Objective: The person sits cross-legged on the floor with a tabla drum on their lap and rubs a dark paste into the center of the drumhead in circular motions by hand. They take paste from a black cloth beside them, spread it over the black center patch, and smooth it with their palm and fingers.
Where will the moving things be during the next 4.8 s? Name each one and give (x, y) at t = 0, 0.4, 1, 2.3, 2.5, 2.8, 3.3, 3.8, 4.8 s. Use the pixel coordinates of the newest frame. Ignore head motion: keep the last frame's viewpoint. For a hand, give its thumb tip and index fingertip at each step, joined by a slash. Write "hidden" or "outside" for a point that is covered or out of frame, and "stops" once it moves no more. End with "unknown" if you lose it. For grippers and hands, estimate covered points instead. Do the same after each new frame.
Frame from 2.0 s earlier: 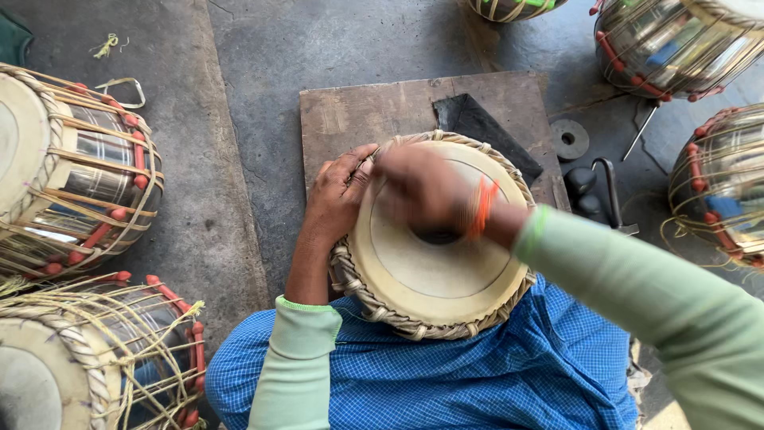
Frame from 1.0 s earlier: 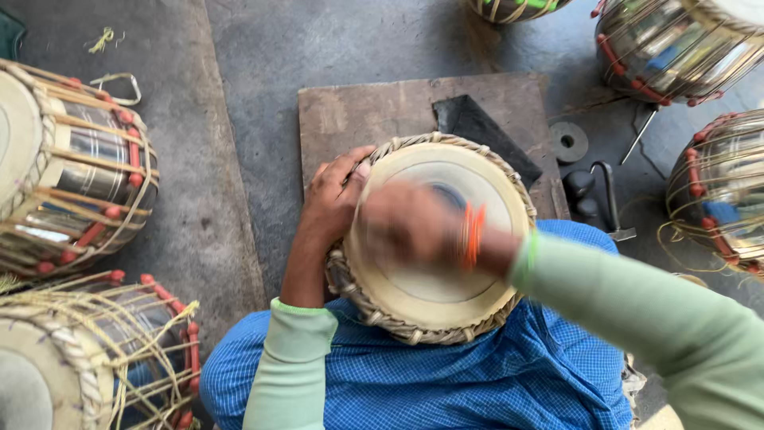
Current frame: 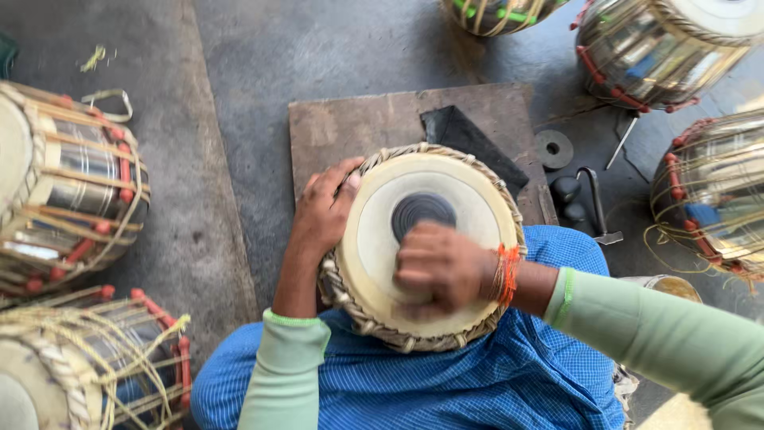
small dark polishing stone: hidden hidden hidden (431, 174) hidden hidden hidden hidden (418, 161)
right hand: (405, 274)/(407, 254) (405, 248)/(421, 232) (406, 262)/(418, 245) (405, 184)/(420, 176) (400, 273)/(415, 257) (400, 237)/(414, 229) (391, 221)/(402, 215) (388, 195)/(405, 191) (393, 194)/(404, 188)

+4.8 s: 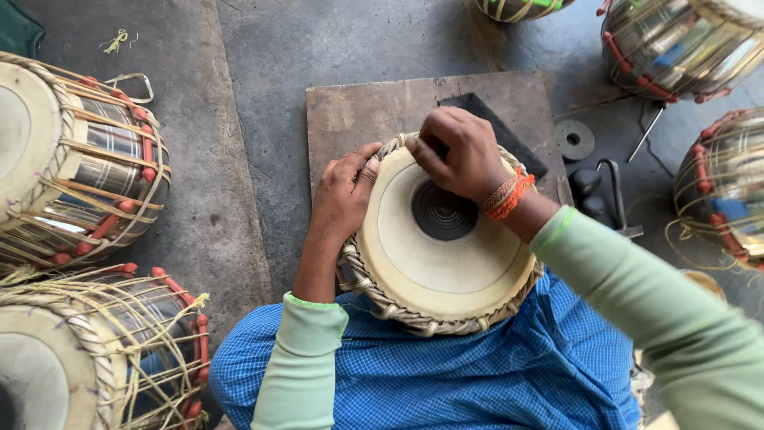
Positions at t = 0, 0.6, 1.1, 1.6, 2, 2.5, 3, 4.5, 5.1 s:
small dark polishing stone: (436, 147) hidden hidden hidden hidden (456, 157) hidden hidden hidden
right hand: (410, 180)/(421, 174) (413, 193)/(425, 185) (412, 191)/(423, 179) (412, 261)/(421, 245) (423, 251)/(433, 236) (421, 192)/(434, 179) (403, 261)/(408, 245) (390, 255)/(392, 244) (386, 202)/(394, 191)

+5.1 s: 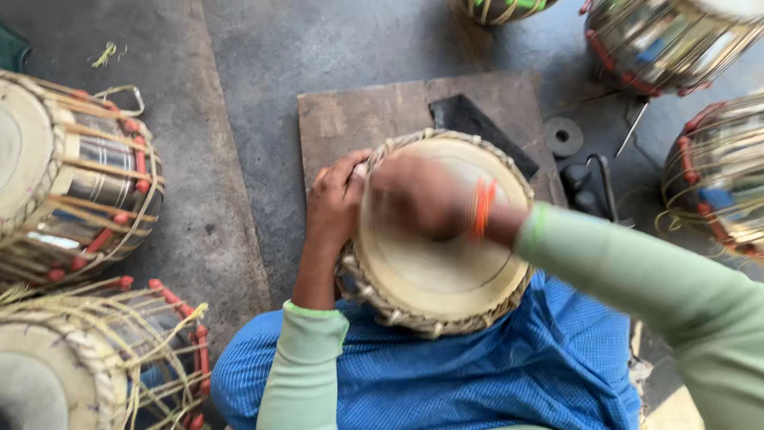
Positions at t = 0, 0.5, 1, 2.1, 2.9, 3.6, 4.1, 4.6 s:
right hand: (381, 205)/(389, 193) (395, 238)/(399, 226) (398, 186)/(404, 184) (398, 182)/(417, 176) (405, 209)/(425, 203) (403, 241)/(424, 234) (406, 225)/(423, 217) (420, 186)/(435, 183)

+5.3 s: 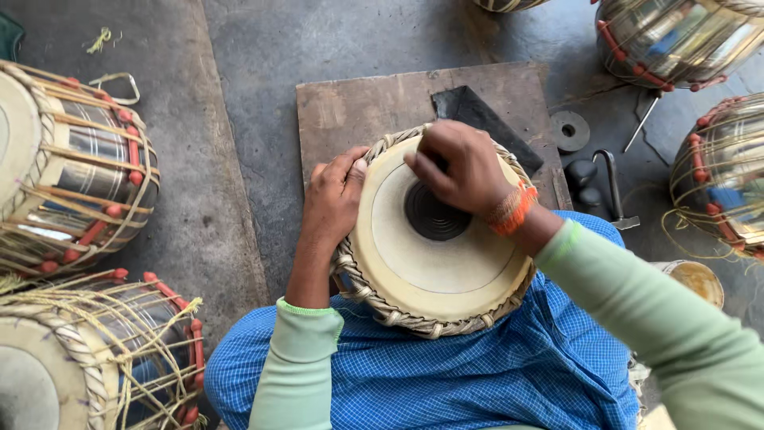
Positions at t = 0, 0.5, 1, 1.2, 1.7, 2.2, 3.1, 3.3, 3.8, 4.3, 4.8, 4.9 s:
small dark polishing stone: (437, 161) hidden hidden hidden hidden hidden hidden hidden hidden (409, 155) hidden hidden
right hand: (405, 180)/(430, 180) (407, 190)/(421, 187) (403, 202)/(415, 203) (408, 201)/(416, 200) (400, 211)/(410, 209) (387, 224)/(397, 219) (387, 216)/(393, 210) (384, 219)/(397, 210) (391, 233)/(401, 224) (382, 165)/(402, 166) (392, 234)/(400, 227) (385, 218)/(399, 209)

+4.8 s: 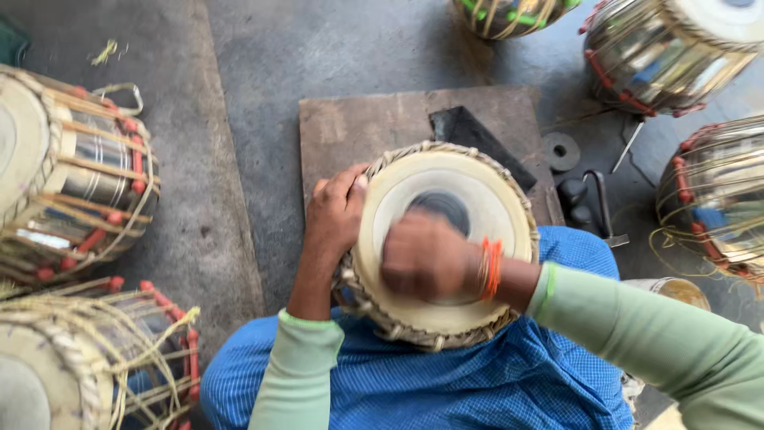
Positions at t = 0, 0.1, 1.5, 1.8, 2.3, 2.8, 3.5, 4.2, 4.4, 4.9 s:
right hand: (391, 247)/(400, 240) (385, 231)/(399, 223) (398, 214)/(411, 212) (402, 260)/(416, 257) (418, 192)/(431, 196) (421, 221)/(434, 221) (406, 234)/(420, 232) (410, 210)/(420, 208) (415, 206)/(425, 205) (417, 206)/(431, 208)

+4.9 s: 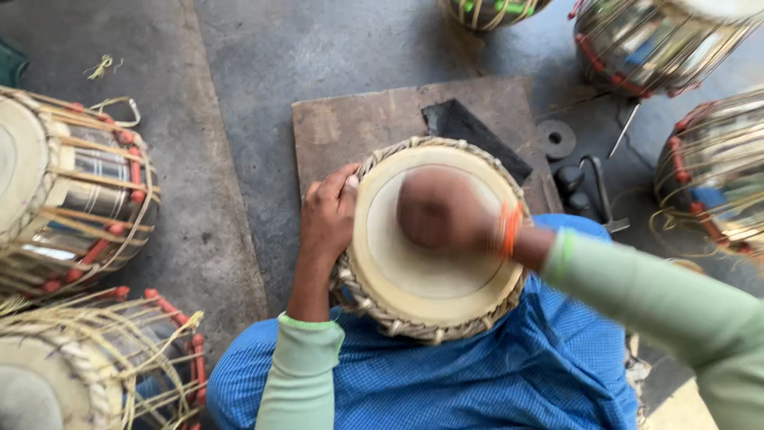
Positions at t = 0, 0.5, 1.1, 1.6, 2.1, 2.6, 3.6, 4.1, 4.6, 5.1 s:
right hand: (413, 200)/(426, 202) (406, 240)/(421, 240) (391, 203)/(405, 197) (386, 253)/(397, 242) (382, 195)/(393, 194) (386, 241)/(394, 233) (379, 218)/(389, 211) (382, 211)/(392, 204) (376, 170)/(394, 170) (387, 224)/(398, 224)

